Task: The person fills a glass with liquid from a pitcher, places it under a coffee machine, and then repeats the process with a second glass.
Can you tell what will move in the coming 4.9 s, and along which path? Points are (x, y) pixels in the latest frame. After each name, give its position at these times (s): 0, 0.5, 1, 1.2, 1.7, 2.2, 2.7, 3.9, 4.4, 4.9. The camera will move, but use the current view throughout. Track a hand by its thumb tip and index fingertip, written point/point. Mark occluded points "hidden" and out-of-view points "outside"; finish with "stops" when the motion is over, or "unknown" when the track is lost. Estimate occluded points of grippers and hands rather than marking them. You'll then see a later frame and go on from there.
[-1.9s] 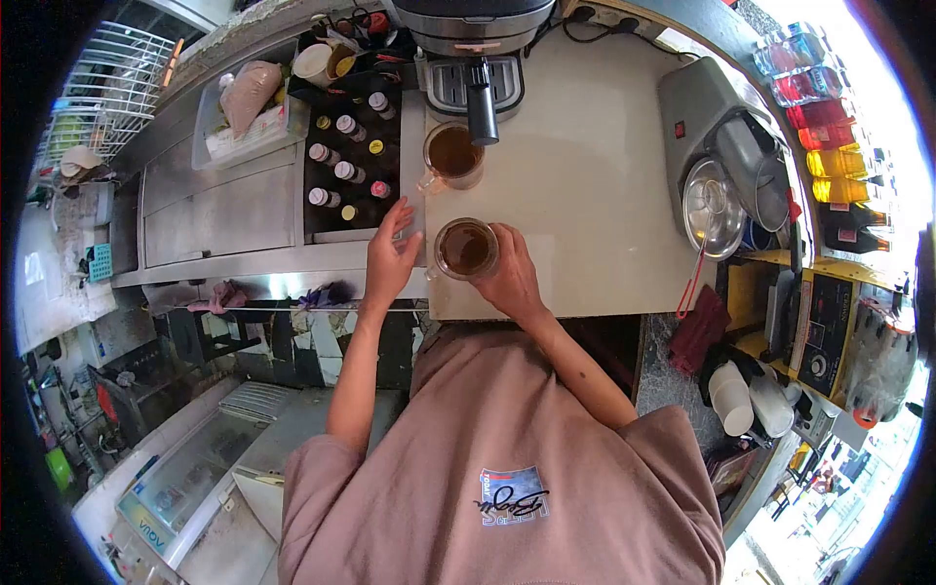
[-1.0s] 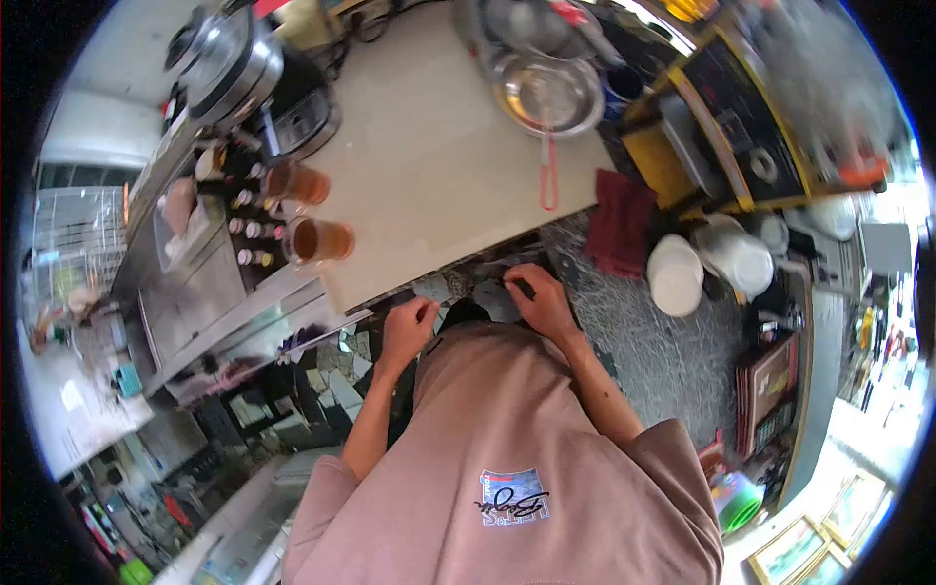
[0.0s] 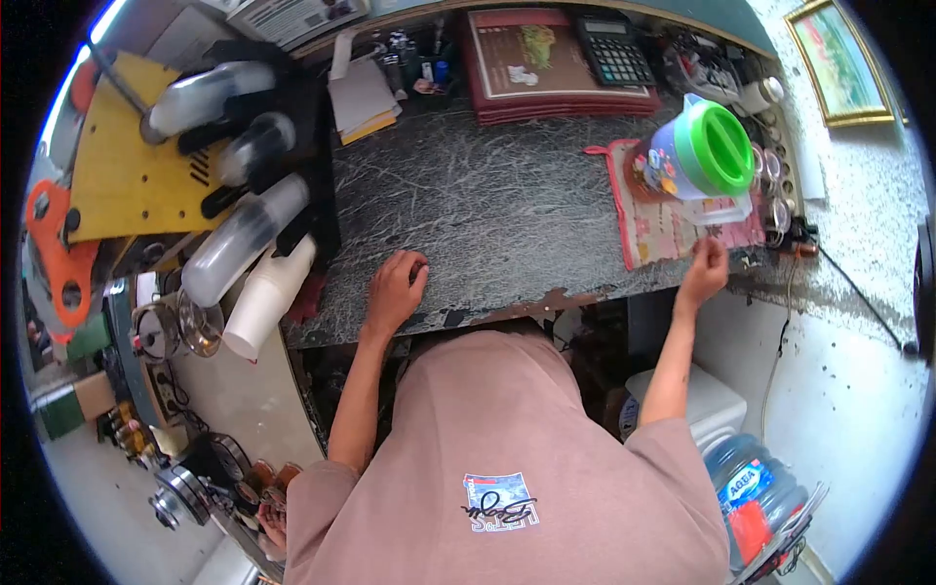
clear glass mug: (775, 216) (776, 217) (740, 274) (670, 302) (415, 252) (423, 236) (426, 230) (406, 236) (407, 241) (401, 236)
plastic pitcher with green lid: (690, 155) (690, 155) (690, 155) (690, 155) (690, 155) (690, 155) (691, 154) (517, 194) (503, 205) (503, 198)
left hand: (424, 269)/(421, 264) (424, 270)/(421, 264) (422, 273)/(420, 266) (441, 289)/(439, 274) (454, 283)/(411, 220) (447, 260)/(415, 207) (443, 260)/(444, 271) (447, 263)/(450, 276) (452, 269)/(456, 280) (444, 263)/(449, 275)
right hand: (703, 240)/(707, 239) (739, 176)/(752, 183) (722, 275)/(727, 285) (687, 312)/(673, 301) (474, 236)/(438, 236) (468, 236)/(425, 269) (752, 190)/(742, 188) (504, 200)/(553, 200) (475, 219)/(524, 205) (470, 211)/(531, 200)

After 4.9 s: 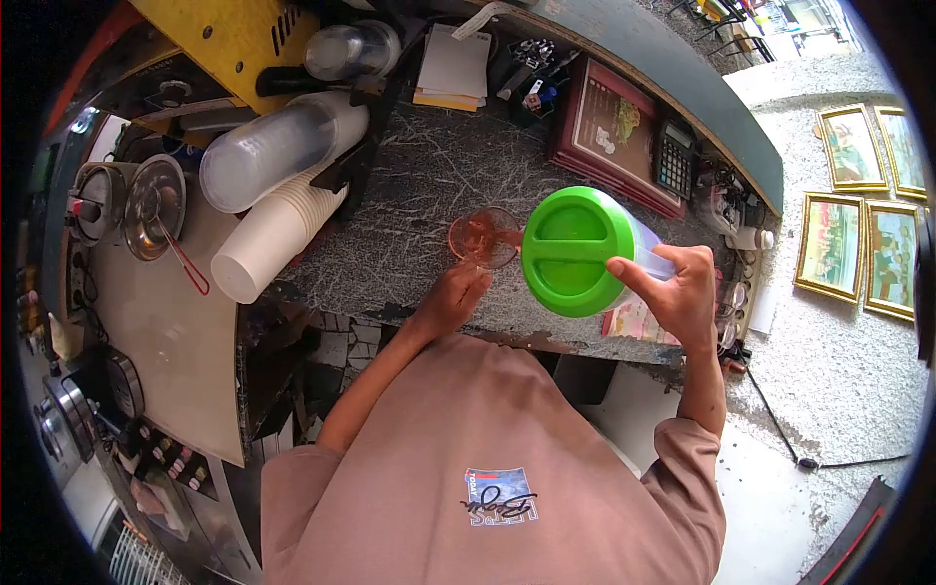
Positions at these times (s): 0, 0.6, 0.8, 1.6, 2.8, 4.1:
plastic pitcher with green lid: (592, 253) (593, 253) (592, 253) (594, 253) (592, 254) (660, 276)
right hand: (609, 266)/(636, 274) (608, 269)/(640, 273) (607, 270)/(639, 275) (612, 269)/(642, 277) (611, 270)/(640, 275) (726, 318)/(710, 310)

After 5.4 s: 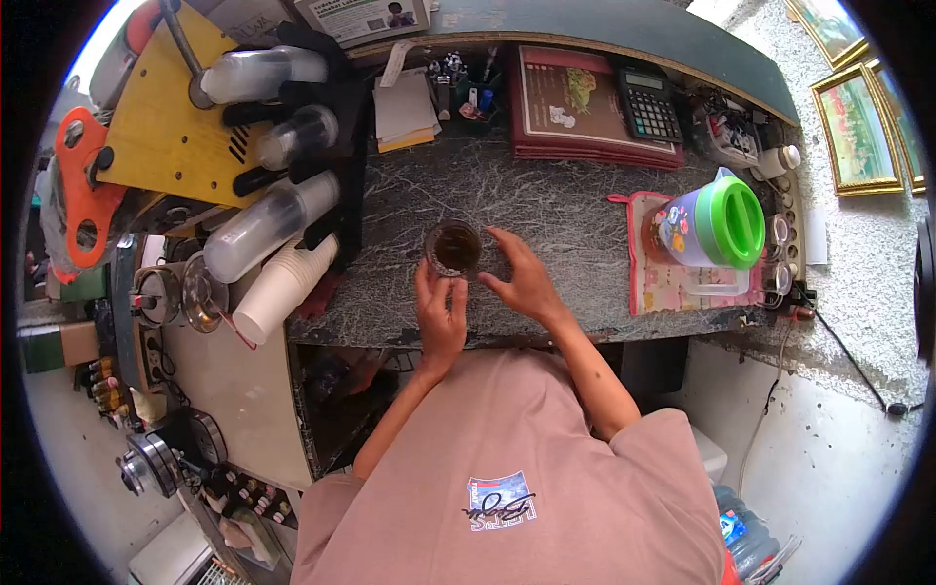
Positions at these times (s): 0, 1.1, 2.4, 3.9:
clear glass mug: (453, 247) (377, 192) stops
clear glass mug: (777, 279) (777, 279) (782, 276) (489, 251)
left hand: (460, 281)/(459, 279) (377, 221)/(384, 231) (462, 296)/(456, 302) (512, 270)/(473, 224)
right hand: (485, 270)/(496, 230) (396, 224)/(401, 177) (770, 266)/(798, 270) (597, 282)/(609, 262)

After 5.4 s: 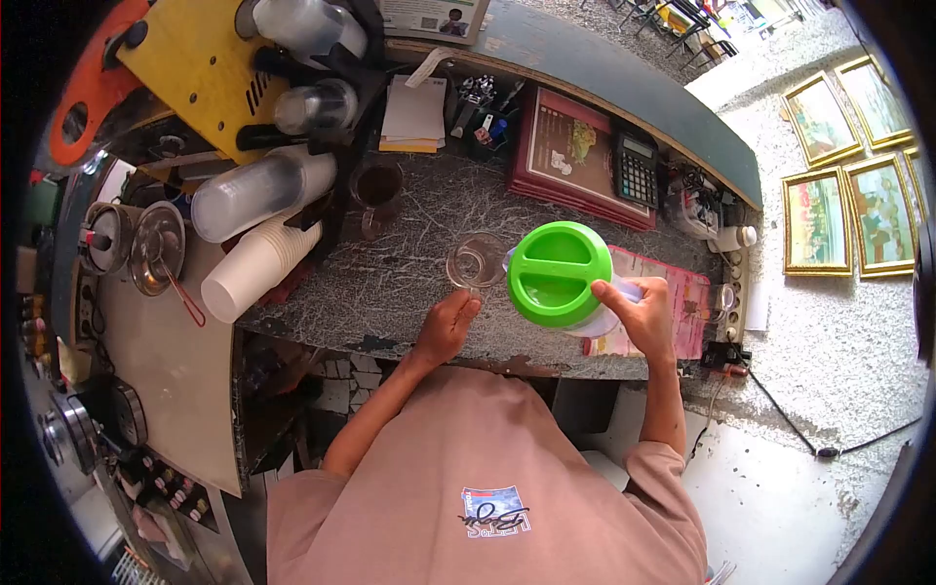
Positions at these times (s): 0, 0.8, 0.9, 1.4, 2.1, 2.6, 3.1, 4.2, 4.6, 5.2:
plastic pitcher with green lid: (567, 279) (561, 269) (561, 268) (562, 268) (565, 267) (567, 267) (566, 265) (564, 267) (561, 270) (639, 290)
right hand: (596, 283)/(602, 300) (565, 274)/(588, 278) (565, 276)/(586, 278) (564, 275)/(588, 279) (567, 276)/(593, 280) (569, 275)/(594, 277) (567, 272)/(594, 278) (565, 273)/(592, 276) (572, 278)/(591, 281) (702, 318)/(681, 338)

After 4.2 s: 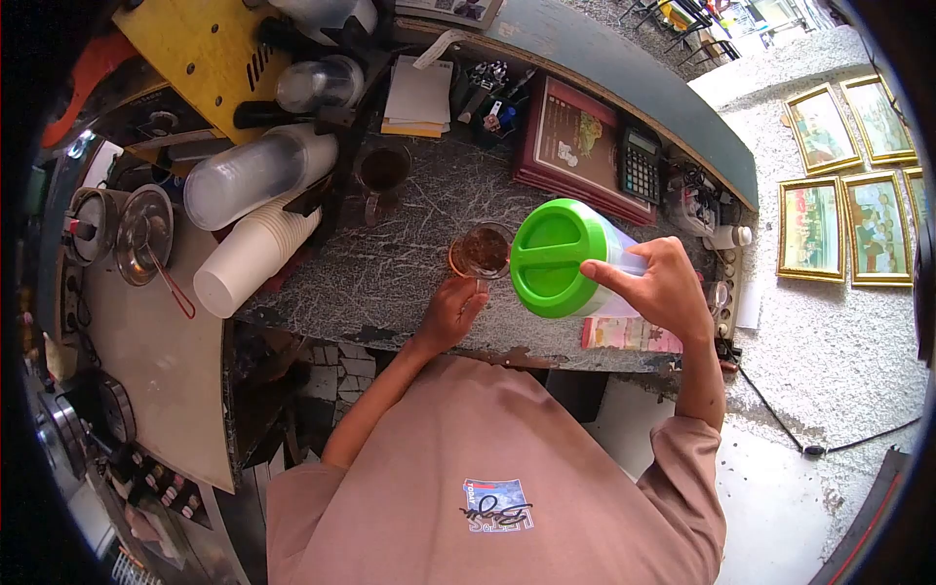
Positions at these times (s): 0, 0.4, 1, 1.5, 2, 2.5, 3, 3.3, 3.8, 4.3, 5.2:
clear glass mug: (480, 253) (481, 252) (484, 251) (487, 252) (482, 251) (482, 251) (406, 314) (299, 375) (189, 427) (158, 452) (146, 453)
plastic pitcher with green lid: (575, 262) (571, 264) (643, 285) (669, 287) stops
left hand: (484, 296)/(478, 296) (485, 296)/(482, 295) (486, 297)/(482, 293) (497, 290)/(456, 244) (495, 288)/(459, 248) (484, 290)/(479, 288) (405, 361)/(400, 352) (302, 418)/(298, 411) (201, 461)/(201, 456) (169, 476)/(172, 474) (153, 474)/(156, 471)
right hand: (586, 271)/(607, 273) (591, 275)/(606, 278) (704, 317)/(683, 335) (702, 325)/(688, 326) (670, 323)/(690, 331) (473, 278)/(484, 229) (398, 333)/(404, 287) (298, 390)/(292, 347) (199, 437)/(177, 404) (174, 465)/(150, 438) (163, 462)/(143, 443)

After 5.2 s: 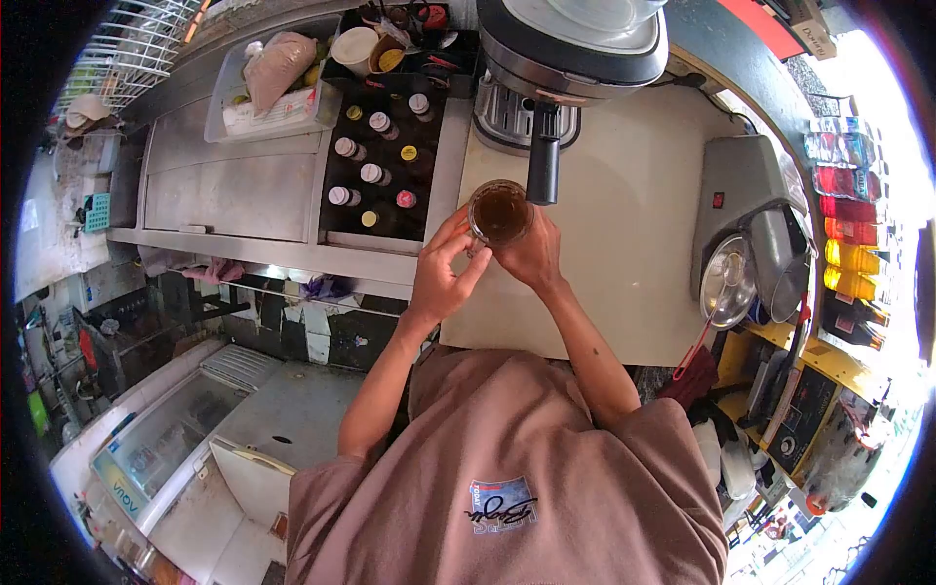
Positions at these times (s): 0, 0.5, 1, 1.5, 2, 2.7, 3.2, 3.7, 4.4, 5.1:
clear glass mug: (700, 465) (700, 465) (700, 465) (700, 465) (700, 465) (700, 465) (700, 465) (698, 466) (692, 487) (642, 474)
clear glass mug: (500, 214) (503, 204) (499, 199) stops
left hand: (485, 251)/(481, 246) (480, 238)/(475, 236) (473, 224)/(473, 224) (471, 221)/(489, 211) (471, 216)/(476, 200) (467, 291)/(464, 276) (623, 398)/(623, 393) (656, 484)/(667, 471) (681, 489)/(673, 478) (619, 482)/(609, 472)
right hand: (478, 235)/(506, 198) (486, 232)/(507, 193) (483, 229)/(512, 188) (486, 225)/(518, 193) (489, 230)/(522, 189) (540, 299)/(560, 271) (617, 434)/(624, 420) (682, 469)/(697, 469) (675, 474)/(691, 469) (615, 459)/(643, 446)

